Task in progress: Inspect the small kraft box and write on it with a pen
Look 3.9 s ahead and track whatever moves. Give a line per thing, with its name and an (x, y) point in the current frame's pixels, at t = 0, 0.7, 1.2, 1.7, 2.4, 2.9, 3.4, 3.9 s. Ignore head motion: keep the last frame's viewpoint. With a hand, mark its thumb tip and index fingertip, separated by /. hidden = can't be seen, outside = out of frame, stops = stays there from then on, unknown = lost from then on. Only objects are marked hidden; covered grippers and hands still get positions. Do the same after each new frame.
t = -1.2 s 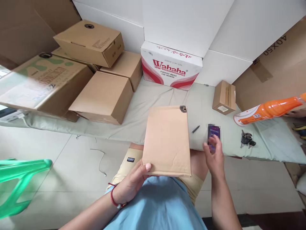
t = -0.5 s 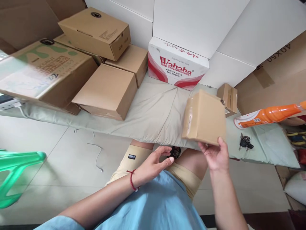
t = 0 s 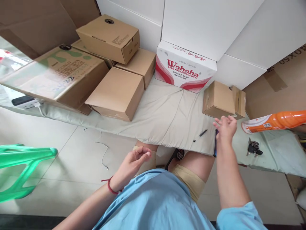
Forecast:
small flat kraft box with round black logo: (109, 38) (109, 38) hidden hidden (167, 134) (170, 134) (164, 140) (184, 140)
right hand: (221, 114)/(223, 114) (171, 138)/(167, 136) (171, 139)/(167, 137) (172, 138)/(168, 137) (203, 140)/(202, 140) (198, 135)/(194, 138) (182, 157)/(185, 139) (192, 157)/(193, 142)

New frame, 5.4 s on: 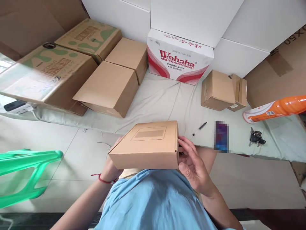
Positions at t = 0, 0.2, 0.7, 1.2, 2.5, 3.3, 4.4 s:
small flat kraft box with round black logo: (146, 146) (145, 145) (165, 143) (162, 143) (165, 130) stops
pen with black grip: (202, 126) (202, 126) (202, 126) (202, 126) (202, 126) (229, 117) (188, 120)
left hand: (130, 147)/(131, 138) (124, 136)/(136, 138) (146, 150)/(145, 129) (148, 160)/(151, 146) (133, 132)/(133, 120) (172, 148)/(181, 135) (176, 150)/(182, 135)
right hand: (179, 165)/(177, 141) (173, 169)/(171, 145) (187, 148)/(184, 142) (188, 162)/(193, 150) (204, 132)/(200, 127) (217, 112)/(220, 113) (180, 116)/(179, 118)

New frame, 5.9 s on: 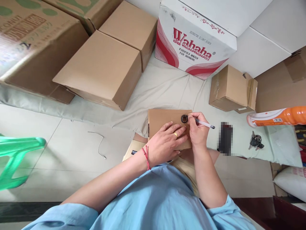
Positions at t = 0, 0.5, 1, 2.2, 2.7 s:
pen with black grip: (201, 122) (203, 122) (205, 123) (204, 132) (202, 127)
left hand: (180, 151)/(188, 137) (180, 151)/(188, 137) (180, 151)/(187, 137) (177, 149)/(185, 134) (173, 150)/(181, 138)
right hand: (190, 115)/(188, 118) (192, 116)/(191, 118) (194, 118)/(194, 121) (206, 130)/(203, 125) (217, 138)/(229, 138)

